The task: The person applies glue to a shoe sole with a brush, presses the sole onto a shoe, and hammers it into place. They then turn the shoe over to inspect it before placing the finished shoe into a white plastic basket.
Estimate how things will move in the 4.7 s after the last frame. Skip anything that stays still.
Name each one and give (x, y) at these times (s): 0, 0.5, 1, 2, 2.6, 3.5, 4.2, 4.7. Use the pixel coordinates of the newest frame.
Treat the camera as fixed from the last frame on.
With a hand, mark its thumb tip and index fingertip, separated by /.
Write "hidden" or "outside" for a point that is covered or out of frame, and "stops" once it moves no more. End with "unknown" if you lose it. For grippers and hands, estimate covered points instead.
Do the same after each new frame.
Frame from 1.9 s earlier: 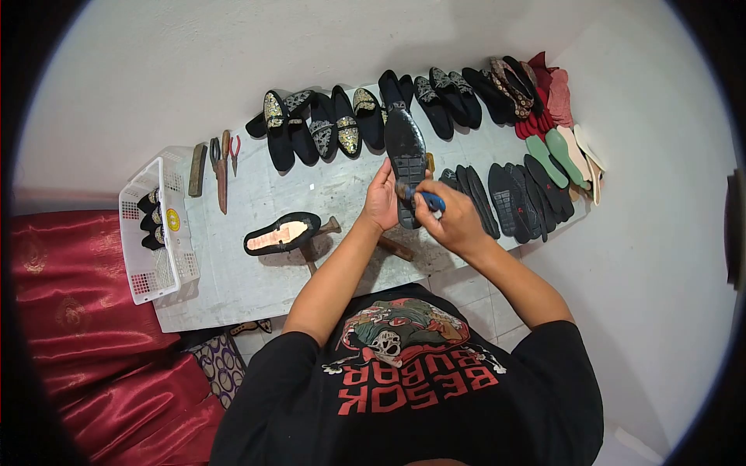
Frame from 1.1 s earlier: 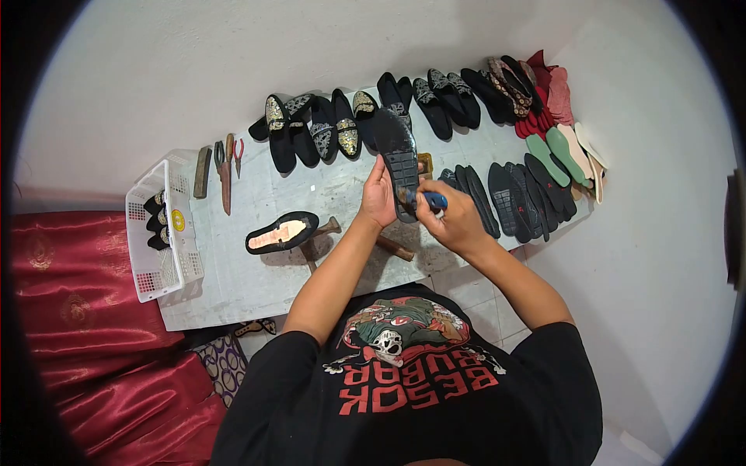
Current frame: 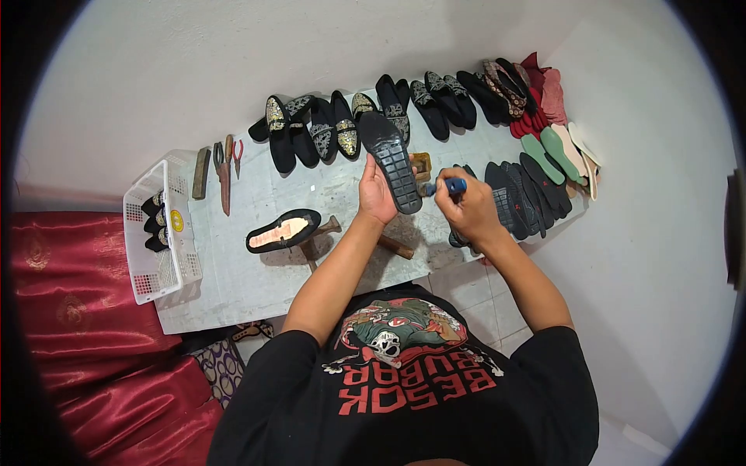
black rubber shoe sole: (392, 161) (387, 161) (383, 157) (397, 165) (404, 182) (381, 216) (374, 227) (402, 242)
blue-handled glue brush: (443, 186) (423, 182) (416, 189) (416, 157) (422, 145) (440, 165) (428, 165) (427, 165)
left hand: (368, 154)/(396, 147) (366, 153)/(394, 149) (361, 152)/(390, 146) (375, 157)/(404, 152) (384, 172)/(419, 175) (362, 206)/(391, 212) (357, 219)/(383, 222) (400, 231)/(408, 227)
right hand: (437, 187)/(442, 182) (418, 187)/(423, 177) (409, 191)/(414, 180) (415, 157)/(419, 152) (421, 144)/(424, 142) (439, 169)/(441, 163) (434, 158)/(437, 161) (429, 195)/(424, 220)

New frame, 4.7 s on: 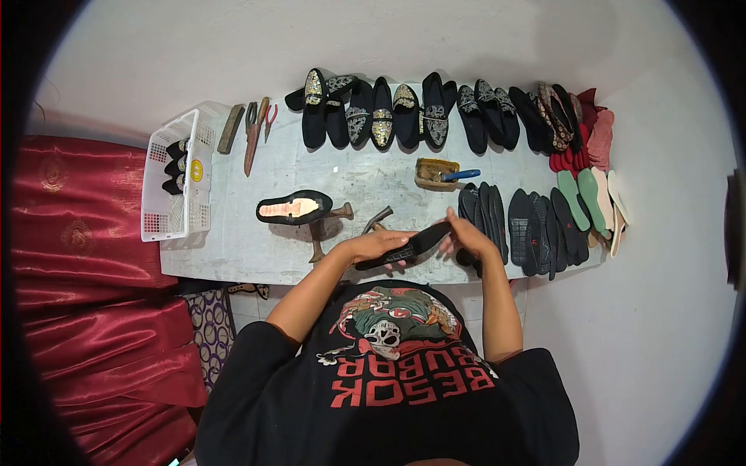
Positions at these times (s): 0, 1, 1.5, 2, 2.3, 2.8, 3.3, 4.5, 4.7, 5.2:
black rubber shoe sole: (407, 249) (367, 216) (281, 206) (279, 207) (282, 208) (285, 207) (282, 207) (284, 207) (284, 207) (278, 208)
left hand: (407, 240)/(417, 236) (334, 236)/(347, 215) (260, 224)/(258, 183) (262, 227)/(260, 190) (260, 227)/(259, 197) (260, 226)/(260, 198) (258, 226)/(259, 199) (284, 225)/(283, 191) (283, 227)/(284, 193) (260, 229)/(259, 199)
right hand: (447, 209)/(436, 231) (418, 204)/(412, 196) (317, 216)/(318, 192) (309, 214)/(309, 191) (310, 222)/(310, 190) (312, 221)/(315, 191) (309, 217)/(312, 190) (303, 222)/(306, 189) (302, 222)/(307, 189) (293, 227)/(294, 186)

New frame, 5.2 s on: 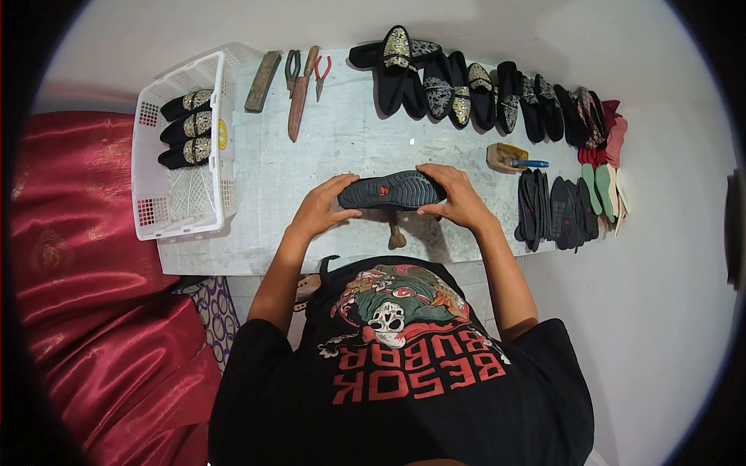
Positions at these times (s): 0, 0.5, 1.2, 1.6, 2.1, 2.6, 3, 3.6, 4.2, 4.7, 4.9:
black rubber shoe sole: (393, 191) (393, 191) (401, 192) (412, 193) (416, 191) (419, 189) (408, 193) (395, 193) stops
wooden-handled hammer: (464, 224) (464, 224) (464, 224) (477, 217) (485, 215) (488, 214) (483, 215) (480, 217) (455, 214) (437, 210) (441, 202)
left hand: (359, 216)/(356, 177) (354, 215)/(354, 177) (424, 202)/(430, 186) (442, 210)/(446, 182) (444, 205)/(440, 174) (445, 203)/(445, 174) (436, 208)/(441, 177) (418, 205)/(426, 173) (407, 208)/(397, 170) (397, 204)/(396, 181) (396, 202)/(401, 185)
right hand: (421, 215)/(420, 167) (422, 213)/(422, 168) (456, 220)/(479, 194) (471, 231)/(478, 216) (472, 230)/(477, 217) (477, 226)/(477, 213) (478, 230)/(476, 219) (477, 215)/(477, 227) (462, 214)/(470, 225) (448, 209)/(460, 217) (453, 206)/(463, 212)

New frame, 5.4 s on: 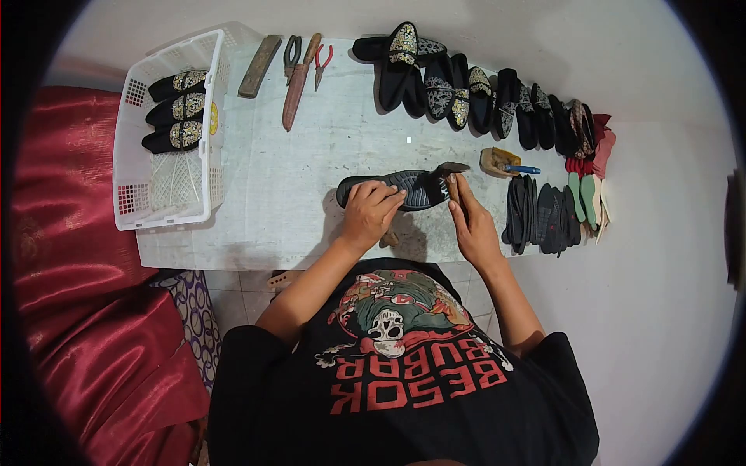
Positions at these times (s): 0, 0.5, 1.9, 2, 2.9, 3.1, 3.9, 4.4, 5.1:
wooden-handled hammer: (455, 190) (456, 173) (418, 177) (417, 174) (448, 228) (434, 232) (464, 231) (456, 226) (481, 227)
left hand: (400, 207)/(403, 192) (411, 214)/(418, 191) (406, 213)/(413, 193) (405, 213)/(413, 193) (405, 213)/(405, 195) (402, 214)/(407, 196) (407, 214)/(415, 196) (408, 214)/(421, 195) (407, 214)/(422, 196)
right hand: (453, 203)/(460, 172) (458, 185)/(464, 156) (424, 192)/(422, 158) (424, 190)/(422, 156) (444, 242)/(449, 212) (435, 248)/(437, 219) (460, 244)/(464, 217) (458, 242)/(459, 215) (474, 239)/(477, 215)

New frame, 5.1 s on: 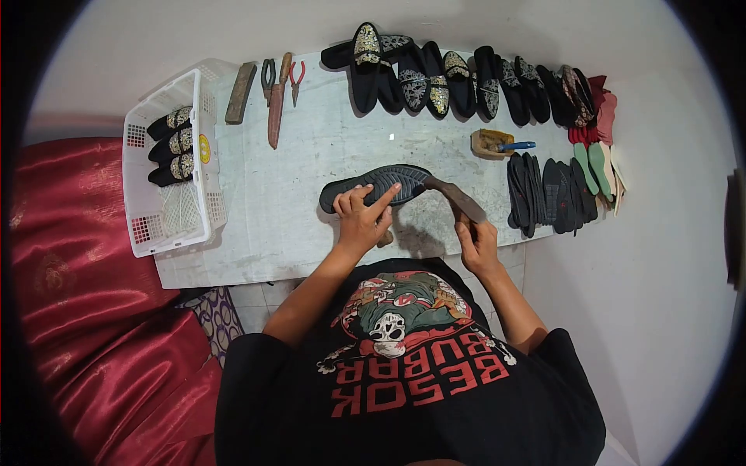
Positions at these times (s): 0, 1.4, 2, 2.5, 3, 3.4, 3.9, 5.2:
wooden-handled hammer: (462, 212) (449, 204) (413, 217) (390, 220) (384, 214) (381, 212) (362, 217) (387, 204)
left hand: (387, 210)/(396, 189) (368, 195)/(393, 181) (366, 195)/(392, 184) (365, 195)/(391, 180) (361, 190)/(373, 168) (333, 198)/(342, 177) (336, 197)/(346, 180) (366, 206)/(366, 173)
right hand: (455, 225)/(456, 200) (447, 216)/(452, 198) (413, 228)/(415, 204) (394, 233)/(393, 205) (389, 228)/(390, 202) (385, 226)/(387, 202) (368, 229)/(365, 203) (396, 215)/(391, 193)

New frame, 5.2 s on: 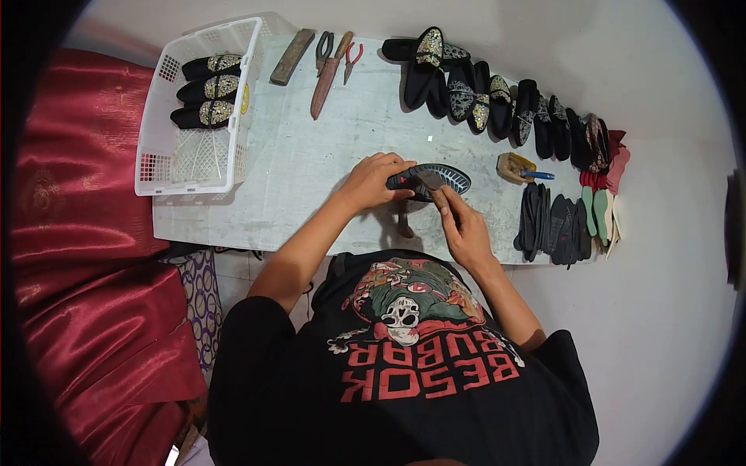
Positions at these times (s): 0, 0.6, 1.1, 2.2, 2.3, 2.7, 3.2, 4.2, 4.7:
black rubber shoe sole: (414, 182) (415, 180) (412, 180) (428, 183) (427, 183) (428, 183) (428, 183) (414, 180) (443, 184)
black loafer shoe: (413, 191) (415, 189) (411, 188) (427, 189) (427, 190) (428, 189) (427, 188) (413, 187) (444, 180)
wooden-handled hammer: (438, 196) (444, 192) (463, 184) (482, 212) (477, 213) (474, 197) (475, 194) (483, 187) (483, 187)
left hand: (408, 194)/(415, 163) (409, 192)/(412, 162) (411, 195)/(422, 171) (417, 201)/(426, 174) (416, 200)/(425, 174) (415, 199)/(425, 172) (416, 201)/(426, 173) (370, 183)/(371, 180) (404, 181)/(402, 157)
right hand: (446, 207)/(444, 186) (451, 199)/(450, 184) (467, 195)/(466, 179) (478, 221)/(485, 212) (474, 221)/(481, 211) (471, 206)/(477, 195) (469, 201)/(479, 194) (465, 185)/(462, 176) (492, 197)/(488, 182)

